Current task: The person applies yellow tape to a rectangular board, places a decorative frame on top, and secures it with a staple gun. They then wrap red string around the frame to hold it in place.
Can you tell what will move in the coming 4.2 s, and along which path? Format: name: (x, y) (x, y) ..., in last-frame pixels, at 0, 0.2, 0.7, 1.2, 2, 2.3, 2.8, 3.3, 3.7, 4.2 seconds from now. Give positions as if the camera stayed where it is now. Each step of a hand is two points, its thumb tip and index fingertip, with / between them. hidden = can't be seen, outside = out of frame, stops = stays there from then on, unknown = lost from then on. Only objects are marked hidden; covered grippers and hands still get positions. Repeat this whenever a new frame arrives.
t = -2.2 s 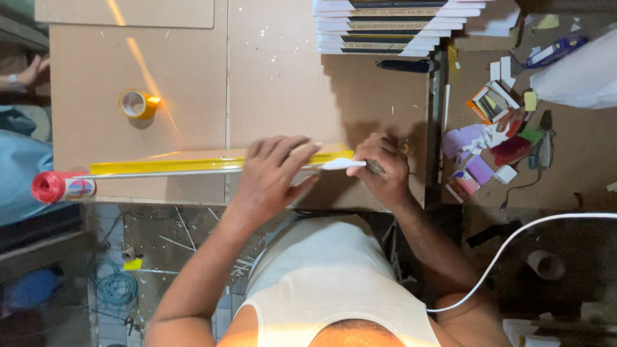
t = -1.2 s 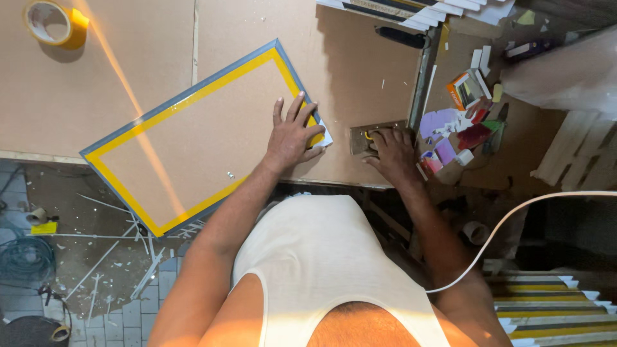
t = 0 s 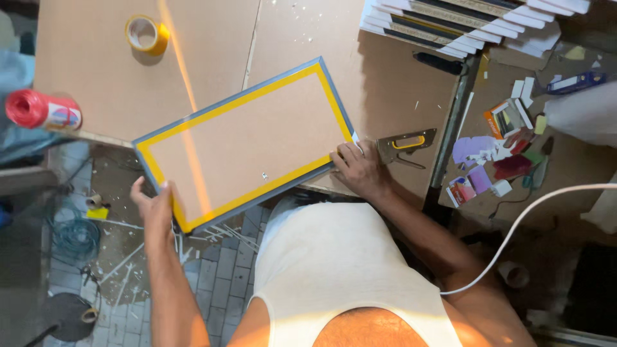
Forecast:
yellow-taped calligraphy picture frame: (246, 147) (191, 158) (268, 165) (298, 136) (336, 134) (342, 123) (220, 118) (180, 151) (194, 169) (302, 250)
white paper corner protector: (356, 141) (357, 138) (361, 129) (391, 130) hidden hidden hidden hidden hidden (395, 173)
white paper corner protector: hidden hidden hidden hidden (491, 148) (486, 145) (475, 77) (377, 70) (406, 112) (366, 299)
left hand: (168, 180)/(141, 174) (112, 209)/(89, 205) (222, 146)/(194, 133) (265, 141)/(233, 126) (302, 146)/(282, 138) (318, 118)/(291, 111) (384, 99)/(375, 65) (390, 91)/(403, 23) (390, 120)/(387, 108) (285, 312)/(307, 270)
right hand: (336, 173)/(334, 153) (337, 158)/(332, 140) (455, 152)/(478, 145) (467, 197)/(475, 189) (463, 145)/(479, 147) (470, 146)/(473, 144) (512, 99)/(532, 76) (391, 84)/(397, 70) (399, 113)/(428, 107) (364, 307)/(390, 286)

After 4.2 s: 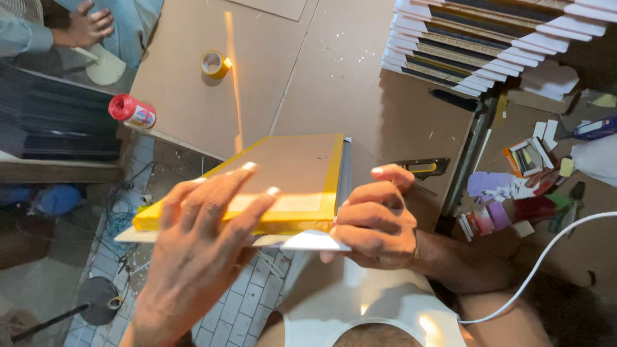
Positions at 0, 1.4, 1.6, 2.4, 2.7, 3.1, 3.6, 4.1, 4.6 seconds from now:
yellow-taped calligraphy picture frame: (270, 188) (291, 142) (291, 144) (291, 144) (273, 136) (284, 145) (287, 126) (286, 117) (285, 111)
metal and yellow staple gun: (422, 169) (401, 193) (384, 193) (417, 176) (422, 176) stops
white paper corner protector: (316, 241) (367, 184) (366, 184) (364, 185) (370, 184) (381, 182) hidden hidden hidden
white paper corner protector: hidden hidden hidden hidden hidden hidden hidden (500, 183) (393, 145)
left hand: (252, 241)/(266, 194) (366, 197)/(363, 181) (367, 195)/(363, 180) (286, 169)/(253, 165) (286, 184)/(262, 177) (311, 161)/(298, 157) (345, 157)/(335, 146) (385, 164)/(387, 151) (387, 146)/(395, 122)
right hand: (315, 251)/(335, 231) (395, 199)/(403, 192) (379, 199)/(389, 194) (370, 203)/(383, 183) (365, 203)/(357, 186) (466, 180)/(481, 168) (506, 182)/(509, 176) (491, 179)/(497, 176) (398, 160)/(405, 160)

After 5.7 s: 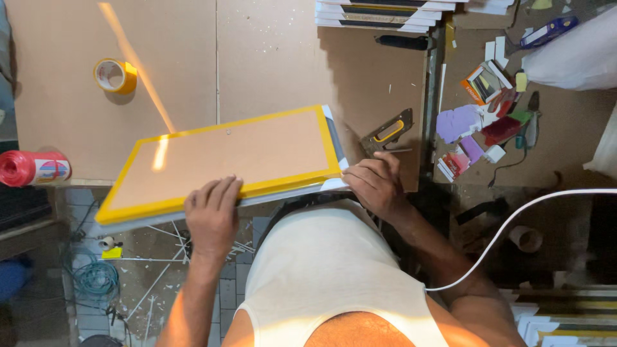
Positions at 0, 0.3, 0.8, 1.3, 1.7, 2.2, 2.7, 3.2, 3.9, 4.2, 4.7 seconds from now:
yellow-taped calligraphy picture frame: (227, 162) (228, 161) (221, 162) (217, 165) (217, 165) (216, 169) (219, 211) (240, 175) (231, 131) (232, 130) (258, 128)
metal and yellow staple gun: (389, 133) (389, 133) (387, 137) (345, 161) (346, 163) (391, 140) stops
white paper corner protector: hidden (132, 180) (128, 180) (123, 182) (123, 183) (110, 188) hidden hidden hidden hidden hidden
white paper corner protector: (327, 112) (276, 73) (276, 74) (273, 74) (272, 74) (275, 73) hidden hidden hidden hidden hidden
white paper corner protector: (337, 178) (327, 146) (331, 149) (329, 149) (328, 150) (326, 138) (320, 127) (341, 124) hidden hidden hidden
left hand: (236, 198)/(240, 177) (273, 201)/(278, 164) (328, 164)/(327, 147) (329, 163)/(325, 148) (324, 161)/(318, 136) (145, 224)/(127, 225) (181, 263)/(153, 261) (205, 204)/(170, 207) (204, 161)/(162, 160) (211, 161)/(174, 155) (235, 145)/(199, 130)
right hand: (348, 181)/(347, 174) (336, 157)/(332, 152) (374, 169)/(376, 139) (339, 168)/(354, 163) (333, 167)/(353, 162) (315, 172)/(312, 158) (340, 124)/(344, 97) (444, 122)/(465, 110) (436, 129)/(462, 113) (439, 146)/(457, 127) (484, 116)/(485, 111)

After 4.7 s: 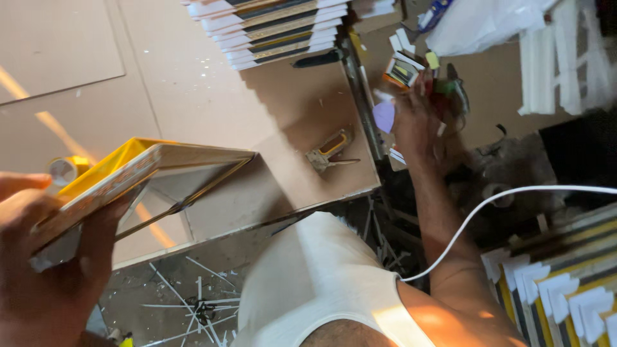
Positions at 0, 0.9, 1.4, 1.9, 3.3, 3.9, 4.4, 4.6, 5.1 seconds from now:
yellow-taped calligraphy picture frame: (149, 183) (38, 250) (54, 336) (206, 226) (211, 194) (198, 194) (214, 172) (212, 173) (215, 182)
metal and yellow staple gun: (331, 149) (331, 149) (331, 149) (331, 149) (320, 184) (345, 147) stops
white paper corner protector: hidden outside outside outside (265, 269) (268, 274) (305, 226) (291, 232) (290, 250)
white paper corner protector: hidden hidden hidden outside hidden hidden (86, 230) (124, 211) (204, 230)
white paper corner protector: hidden hidden hidden (129, 165) hidden hidden (84, 194) (84, 182) (114, 191)
white paper corner protector: (386, 101) (119, 150) (192, 275) (297, 243) (286, 197) (292, 207) (212, 299) (195, 292) (200, 302)
left hand: (133, 204)/(83, 202) (114, 194)/(68, 174) (200, 284)/(160, 277) (264, 290)/(254, 260) (307, 201)/(295, 188) (232, 243)/(219, 243) (218, 280)/(185, 269) (199, 310)/(174, 300) (248, 318)/(241, 299)
right hand: (395, 103)/(395, 99) (191, 137)/(199, 109) (187, 298)/(194, 250) (310, 230)/(314, 229) (311, 202)/(320, 189) (307, 228)/(288, 198) (265, 241)/(263, 231) (250, 247)/(248, 250) outside

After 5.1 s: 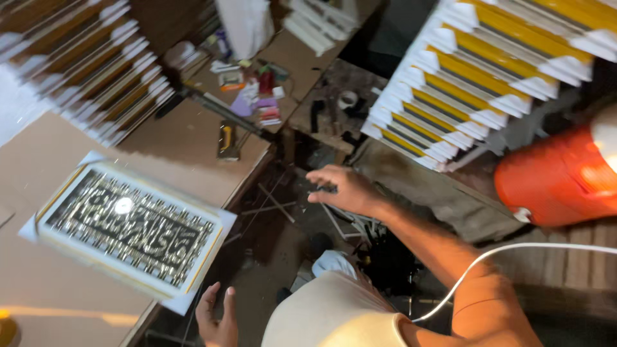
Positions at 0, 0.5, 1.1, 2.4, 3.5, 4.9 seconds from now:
yellow-taped picture frame with white corners: hidden hidden outside (96, 245) (121, 225) (239, 178)
left hand: (230, 287)/(216, 282) (401, 127)/(398, 103) outside (126, 290)/(113, 299) (183, 309)/(164, 305) unknown

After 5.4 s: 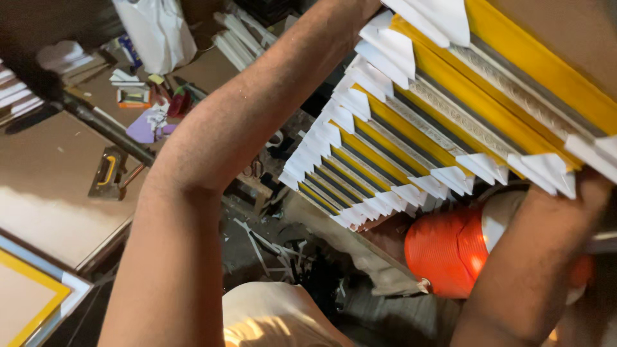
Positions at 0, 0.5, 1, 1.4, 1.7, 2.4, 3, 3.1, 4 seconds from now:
stack of yellow-taped picture frames: (521, 67) (276, 134) outside outside outside outside outside outside outside
left hand: outside (99, 142)/(93, 60) outside outside outside outside outside outside outside
right hand: (611, 130)/(583, 101) (394, 147)/(372, 108) (20, 262)/outside outside outside outside outside outside outside

